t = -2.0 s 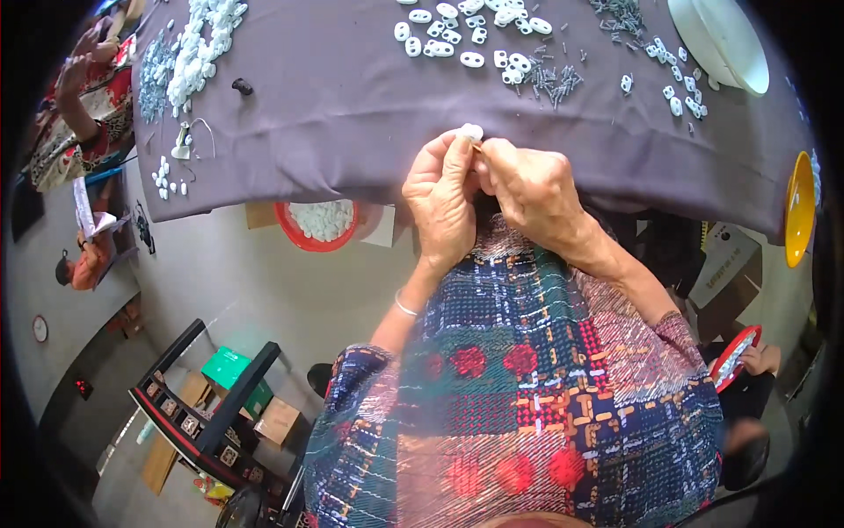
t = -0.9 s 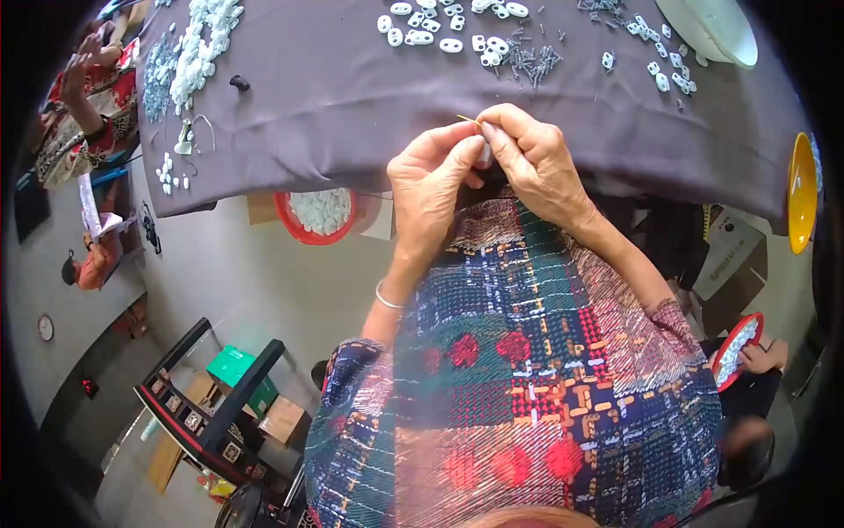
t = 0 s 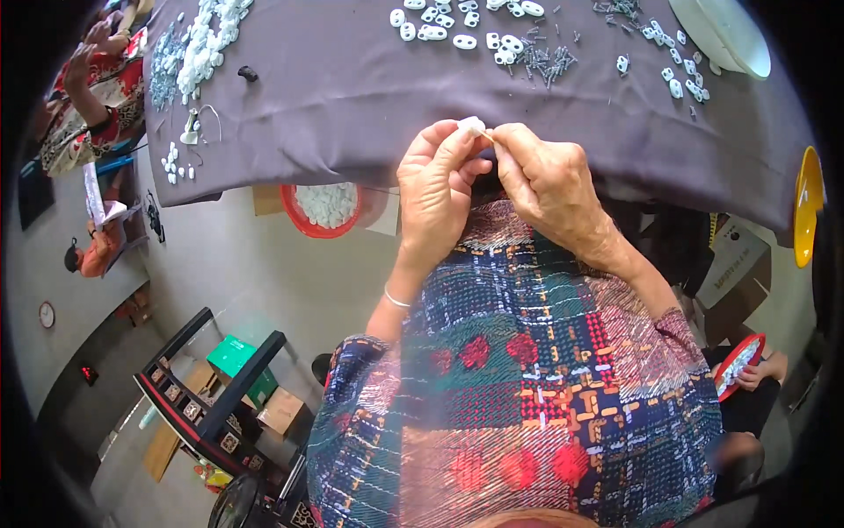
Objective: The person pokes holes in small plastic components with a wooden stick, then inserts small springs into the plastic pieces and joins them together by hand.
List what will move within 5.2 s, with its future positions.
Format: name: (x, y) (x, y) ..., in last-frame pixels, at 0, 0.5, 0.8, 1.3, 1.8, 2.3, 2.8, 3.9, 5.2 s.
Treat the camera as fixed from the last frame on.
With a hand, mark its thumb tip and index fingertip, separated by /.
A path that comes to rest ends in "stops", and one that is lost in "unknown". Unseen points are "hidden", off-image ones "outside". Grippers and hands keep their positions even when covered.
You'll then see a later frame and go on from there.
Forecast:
small white plastic piece: (472, 125) (472, 125) (470, 123) (453, 111) (488, 136) (469, 125) (472, 123) (465, 119) (452, 108)
thin wooden stick: (487, 136) (484, 135) (480, 133) (488, 134) (482, 115) (491, 125) (486, 134) (475, 131) (458, 117)
left hand: (456, 130)/(456, 120) (460, 128)/(458, 117) (461, 128)/(457, 119) (455, 119)/(450, 114) (474, 139)/(474, 121) (459, 131)/(462, 121) (455, 129)/(456, 118) (454, 119)/(448, 118) (439, 111)/(433, 103)
right hand: (498, 153)/(505, 149) (494, 149)/(492, 139) (496, 146)/(491, 133) (505, 152)/(499, 139) (498, 126)/(493, 124) (511, 136)/(506, 128) (495, 151)/(501, 147) (482, 141)/(478, 137) (466, 125)/(457, 113)

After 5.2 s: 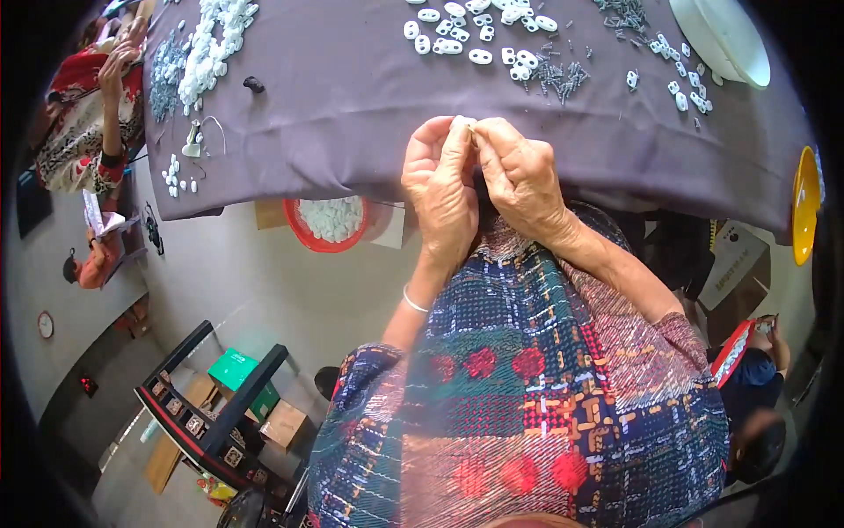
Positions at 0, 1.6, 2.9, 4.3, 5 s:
small white plastic piece: (467, 124) (454, 119) (483, 130) (468, 131) (474, 141)
thin wooden stick: (473, 133) (477, 136) (498, 138) (492, 134) (486, 153)
left hand: (455, 127)/(448, 118) (456, 128)/(461, 120) (481, 136)/(480, 129) (458, 136)/(466, 127) (457, 149)/(468, 139)
right hand: (481, 141)/(472, 129) (492, 149)/(486, 142) (512, 152)/(511, 148) (512, 143)/(502, 126) (495, 169)/(501, 167)

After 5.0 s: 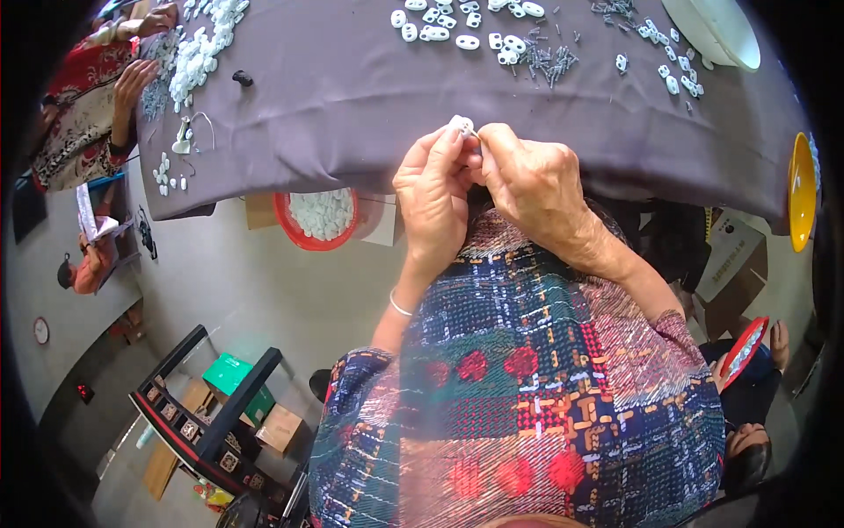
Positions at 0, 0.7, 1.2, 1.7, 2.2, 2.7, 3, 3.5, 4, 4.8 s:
small white plastic piece: (463, 125) (457, 129) (453, 124) (451, 123) (453, 120) (442, 124) (476, 126) (504, 134) (508, 113) (495, 93)
thin wooden stick: (475, 135) (469, 139) (463, 131) (460, 130) (461, 127) (519, 98) (583, 71) (596, 81) stops
left hand: (445, 134)/(456, 124) (443, 137)/(449, 126) (442, 131)/(448, 120) (447, 133)/(453, 121) (447, 128)/(454, 118) (435, 125)/(442, 115) (457, 132)/(478, 122) (484, 133)/(495, 139) (486, 110)/(499, 111) (469, 84)/(484, 90)
right hand: (485, 153)/(491, 152) (481, 148)/(470, 145) (471, 142)/(455, 138) (470, 141)/(458, 138) (473, 136)/(462, 132) (539, 116)/(533, 94) (600, 80)/(599, 59) (517, 130)/(503, 124) (526, 103)/(513, 108) (497, 117)/(500, 79)

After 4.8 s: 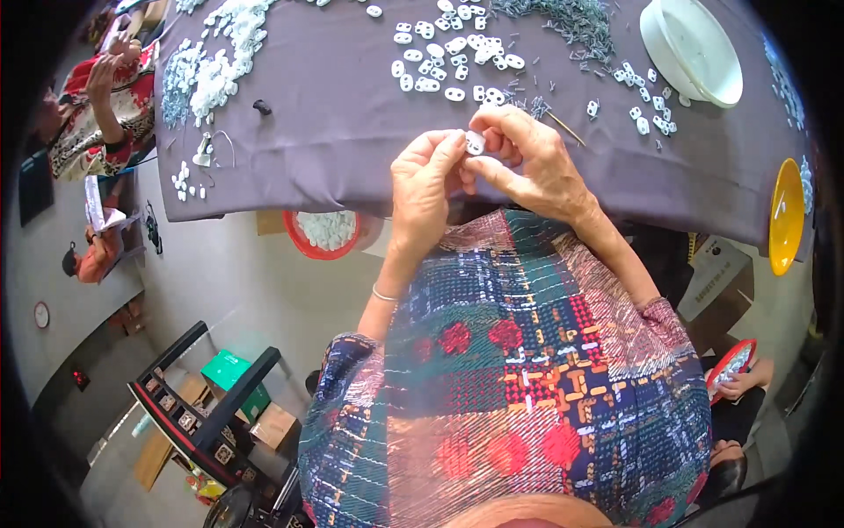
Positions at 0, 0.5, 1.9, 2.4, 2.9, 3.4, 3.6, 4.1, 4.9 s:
small white plastic piece: (473, 143) (478, 141) (479, 149) (477, 146) (472, 142) (468, 144) (468, 148) (464, 146) (472, 160)
left hand: (452, 135)/(465, 139) (458, 135)/(467, 140) (466, 144)/(476, 153) (462, 142)/(471, 153) (457, 140)/(469, 147) (446, 142)/(460, 142) (442, 144)/(458, 142) (456, 153)/(450, 141) (459, 157)/(463, 154)
right hand: (473, 164)/(478, 130) (480, 158)/(489, 128) (483, 160)/(496, 150) (483, 154)/(491, 139) (479, 154)/(481, 130) (482, 145)/(474, 137) (484, 147)/(475, 140) (482, 145)/(471, 139) (484, 153)/(482, 161)

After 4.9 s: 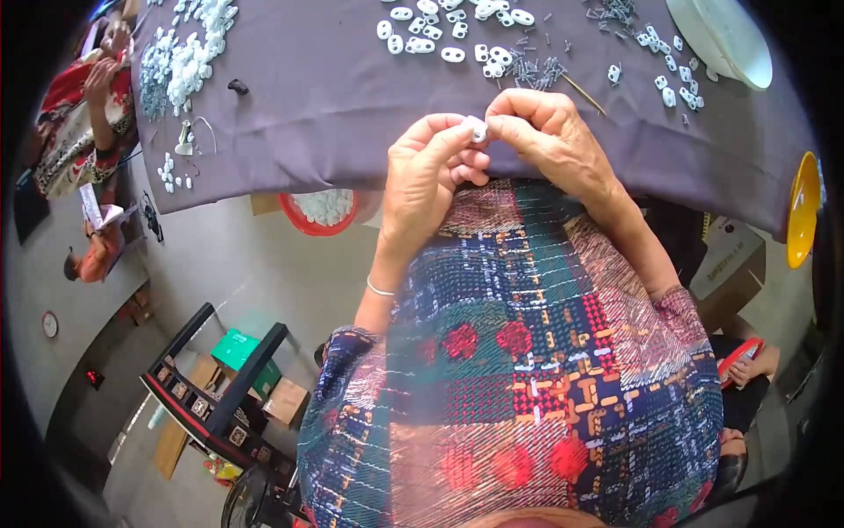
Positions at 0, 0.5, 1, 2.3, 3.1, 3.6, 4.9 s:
small white plastic piece: (476, 129) (474, 132) (477, 139) (492, 153) (480, 141) (468, 140) (461, 122)
thin wooden stick: (584, 94) (584, 94) (584, 94) (584, 94) (584, 94) (584, 94) (471, 133)
left hand: (461, 126)/(466, 122) (464, 132)/(463, 129) (464, 137)/(467, 133) (472, 154)/(478, 153) (471, 144)/(468, 126) (459, 140)/(458, 133) (451, 126)/(451, 121)
right hand: (491, 121)/(488, 131) (492, 119)/(489, 125) (485, 137)/(487, 139) (496, 162)/(480, 140) (504, 159)/(499, 122) (541, 122)/(543, 103) (494, 143)/(492, 131)

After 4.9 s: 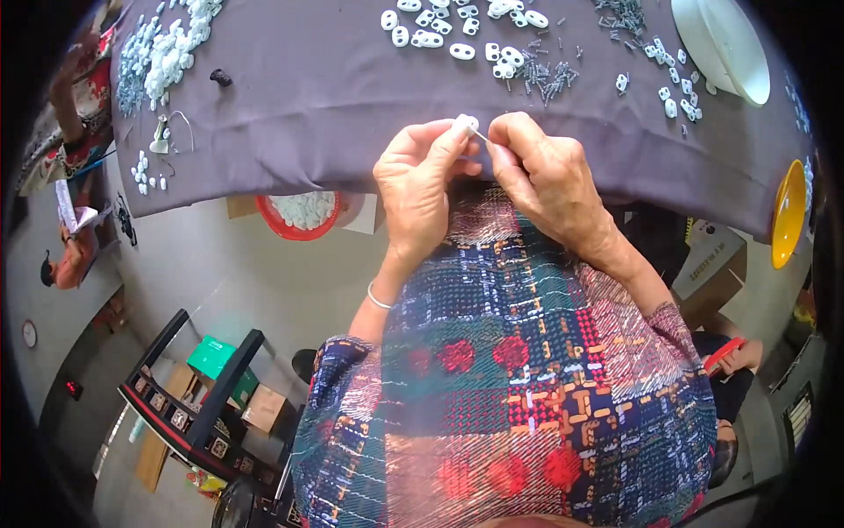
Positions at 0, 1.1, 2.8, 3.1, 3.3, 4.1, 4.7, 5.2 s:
thin wooden stick: (481, 136) (469, 129) (477, 139) (472, 129) (466, 125) (476, 131) (495, 128) (523, 104)
right hand: (500, 147)/(499, 134) (482, 138)/(477, 131) (485, 158)/(498, 160) (481, 140)/(483, 141) (475, 138)/(477, 139) (484, 144)/(489, 147) (507, 149)/(503, 132) (534, 130)/(534, 110)

